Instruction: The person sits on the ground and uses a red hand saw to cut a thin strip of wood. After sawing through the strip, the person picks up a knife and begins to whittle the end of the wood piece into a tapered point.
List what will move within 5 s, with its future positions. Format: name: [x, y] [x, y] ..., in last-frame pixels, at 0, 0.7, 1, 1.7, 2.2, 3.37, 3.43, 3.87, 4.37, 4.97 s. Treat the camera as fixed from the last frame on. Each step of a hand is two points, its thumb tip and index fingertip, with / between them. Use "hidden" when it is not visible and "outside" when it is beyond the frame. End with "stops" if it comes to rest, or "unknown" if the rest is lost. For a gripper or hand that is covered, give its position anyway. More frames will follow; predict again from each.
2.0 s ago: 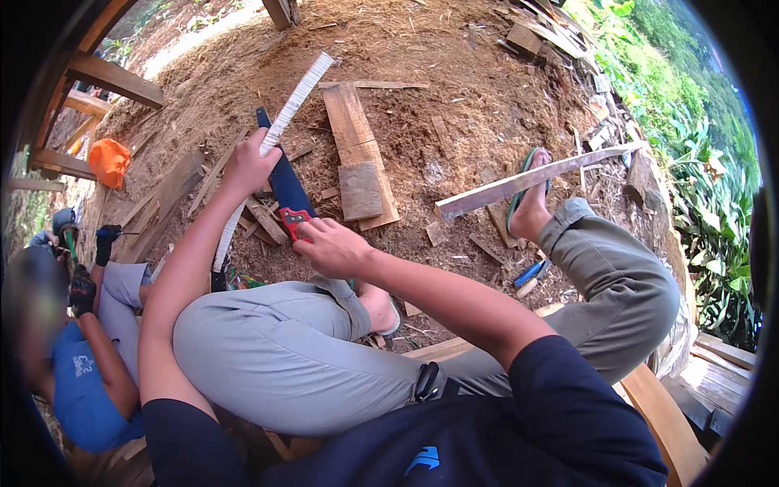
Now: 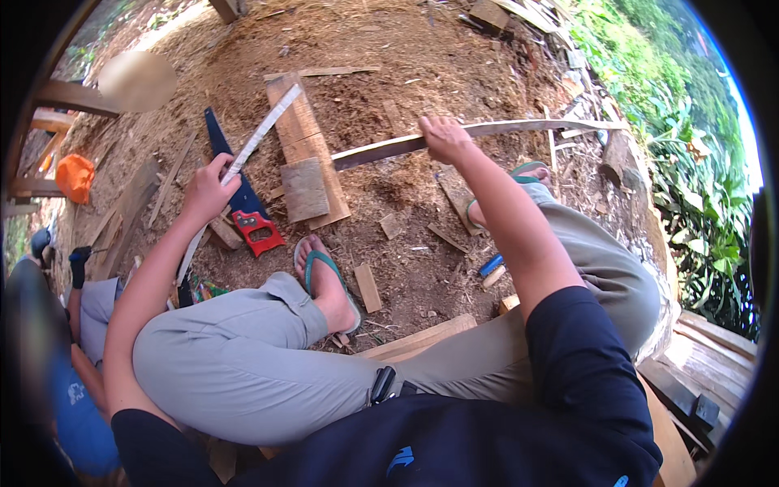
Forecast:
short pale wood strip: [224, 180] [226, 181] [219, 181] [218, 177] [211, 170] [207, 174] [205, 177] [174, 156] [125, 158] [171, 107]
long thin wood strip: [481, 129] [487, 134] [494, 133] [477, 136] [466, 111] [510, 147] stops
left hand: [237, 175]/[232, 163] [234, 177]/[230, 167] [232, 176]/[227, 166] [228, 172]/[225, 161] [222, 158]/[217, 146] [219, 168]/[212, 157] [221, 167]/[214, 154] [188, 154]/[180, 141] [136, 144]/[129, 131] [193, 88]/[181, 83]
right hand: [434, 137]/[430, 126] [432, 144]/[427, 136] [461, 149]/[456, 140] [445, 136]/[447, 128] [432, 114]/[435, 103] [520, 84]/[503, 74] [552, 71]/[534, 57] [674, 21]/[702, 65] unknown

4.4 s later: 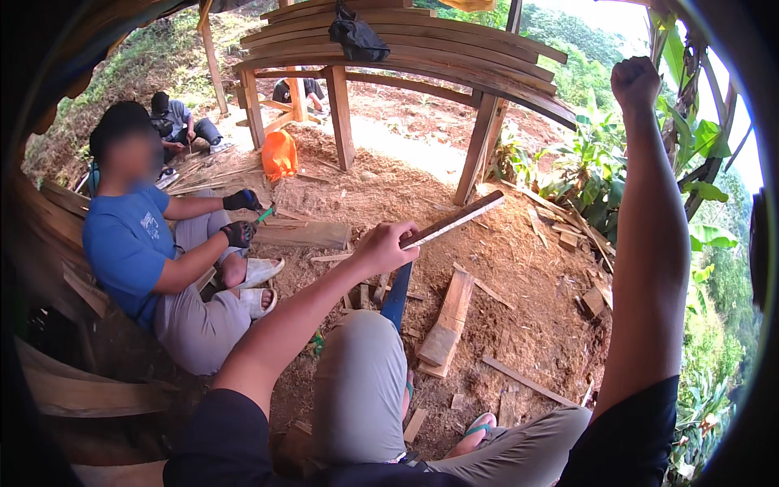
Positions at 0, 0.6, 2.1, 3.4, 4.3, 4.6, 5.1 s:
short pale wood strip: [402, 245] [425, 245] [413, 314] [411, 293] [401, 314] [397, 347] [396, 363]
left hand: [417, 249]/[413, 237] [442, 250]/[435, 240] [423, 321]/[420, 311] [430, 282]/[424, 282] [424, 301]/[418, 301] [421, 327]/[414, 332] [420, 341]/[416, 350]
right hand: [616, 59]/[615, 63] [574, 271]/[579, 263] [598, 408]/[631, 405] [511, 319]/[521, 316] [478, 464]/[479, 467] [481, 463]/[488, 472] [503, 463]/[493, 468]

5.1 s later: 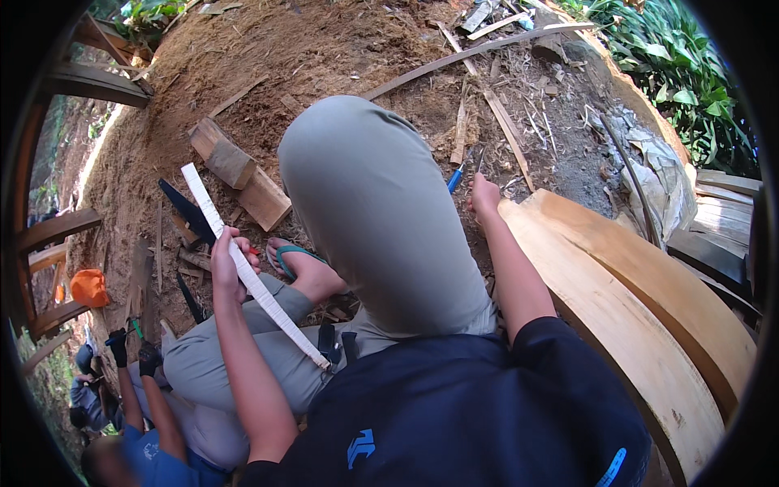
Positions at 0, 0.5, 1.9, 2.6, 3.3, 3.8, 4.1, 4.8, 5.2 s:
short pale wood strip: [241, 265] [266, 271] [329, 277] [328, 280] [325, 284] [311, 287] [295, 270] [228, 164] [191, 156]
curved knife with wooden handle: [478, 172] [545, 72] [301, 210] [295, 213] [289, 207] [255, 173] [263, 132] [216, 36] [177, 64]
left hand: [226, 226]/[238, 230] [264, 237]/[267, 226] [304, 243]/[310, 253] [305, 245]/[308, 253] [305, 245]/[306, 250] [300, 250]/[301, 252] [285, 233]/[286, 233] [244, 163]/[245, 145] [223, 176]/[220, 154]
right hand: [475, 176]/[473, 186] [535, 83]/[545, 79] [306, 211]/[325, 200] [299, 216]/[318, 207] [292, 202]/[324, 197] [271, 180]/[275, 172] [259, 151]/[286, 154] [180, 86]/[196, 76] [157, 142]/[165, 116]

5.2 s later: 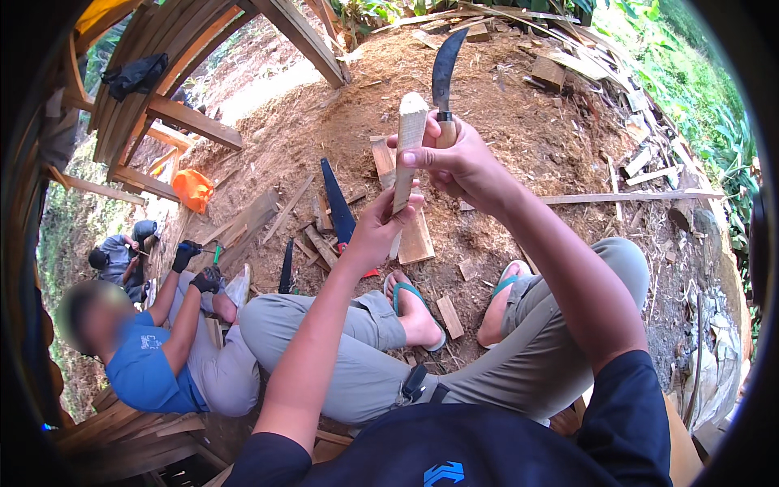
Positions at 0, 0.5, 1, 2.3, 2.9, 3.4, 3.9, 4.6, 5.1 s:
short pale wood strip: [404, 177] [408, 194] [398, 214] [369, 224] [375, 226] [372, 228] [363, 225] stops
curved knife with wooden handle: [443, 103] [442, 111] [418, 153] [381, 226] [389, 222] [380, 223] [366, 229] [377, 220] [412, 221]
left hand: [414, 206]/[415, 186] [410, 226]/[418, 202] [372, 217]/[374, 173] [355, 220]/[355, 199] [362, 221]/[367, 202] [352, 222]/[363, 202] [340, 224]/[349, 198] [344, 214]/[357, 199] [328, 204]/[332, 207]
right hand: [403, 153]/[407, 132] [392, 175]/[432, 144] [375, 208]/[410, 183] [397, 232]/[410, 257] [403, 229]/[419, 248] [394, 232]/[413, 248] [383, 244]/[399, 251] [387, 235]/[401, 244] [421, 245]/[424, 235]

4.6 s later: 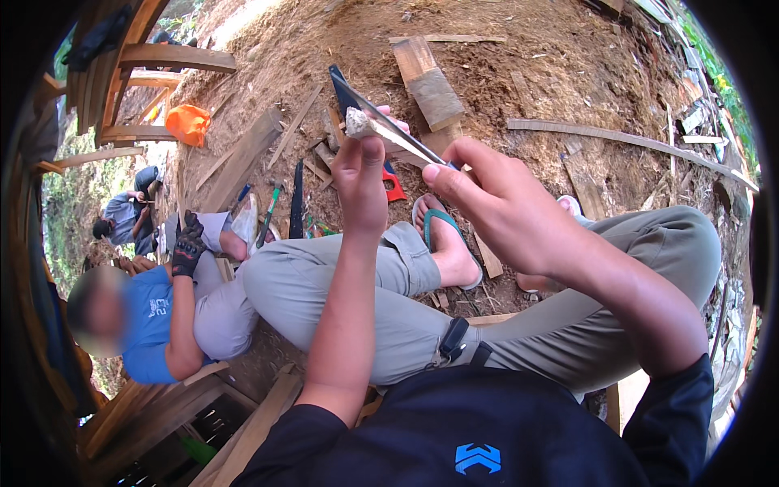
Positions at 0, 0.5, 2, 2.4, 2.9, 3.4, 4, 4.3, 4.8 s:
short pale wood strip: [396, 139] [388, 143] [395, 162] [395, 159] [389, 177] [353, 178] [353, 162] [358, 165] [358, 172]
curved knife with wooden handle: [420, 147] [461, 145] [451, 135] [467, 181] [471, 183] [456, 162] [430, 134] [431, 168] [446, 175]
left hand: [366, 137]/[384, 113] [341, 122]/[347, 125] [363, 125]/[348, 129] [363, 126]/[348, 126] [355, 131]/[352, 137] [288, 89]/[305, 112] [280, 117]/[293, 148] [295, 115]/[306, 149] [304, 116]/[312, 154]
right hand: [440, 173]/[454, 182] [475, 178]/[476, 163] [461, 177]/[471, 160] [483, 195]/[487, 182] [485, 197]/[501, 200] [474, 182]/[493, 182] [444, 155]/[447, 179] [445, 173]/[453, 184] [451, 188]/[469, 192]

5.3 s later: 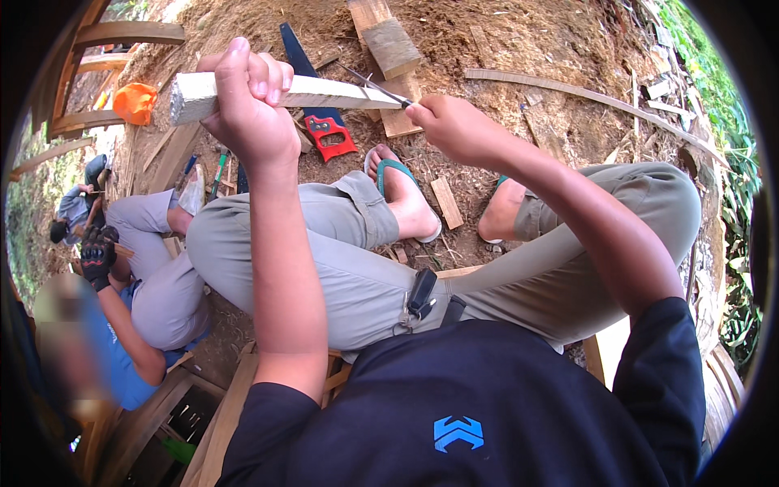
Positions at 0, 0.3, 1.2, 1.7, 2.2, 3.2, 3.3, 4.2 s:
short pale wood strip: [297, 91] [309, 89] [310, 91] [308, 92] [314, 92] [309, 93] [306, 94] [316, 97]
curved knife with wooden handle: [397, 99] [414, 111] [403, 108] [391, 95] [398, 105] [391, 92] [383, 83] [410, 111]
left hand: [237, 40]/[241, 79] [254, 33]/[258, 81] [259, 34]/[264, 80] [254, 41]/[254, 68] [257, 42]/[259, 72] [252, 42]/[255, 73] [253, 42]/[255, 72] [262, 45]/[263, 77]
right hand: [405, 106]/[418, 122] [425, 123]/[438, 131] [411, 121]/[426, 127] [404, 98]/[418, 120] [403, 119]/[418, 125] [404, 104]/[422, 110] [397, 103]/[416, 108] [413, 124]/[430, 122]

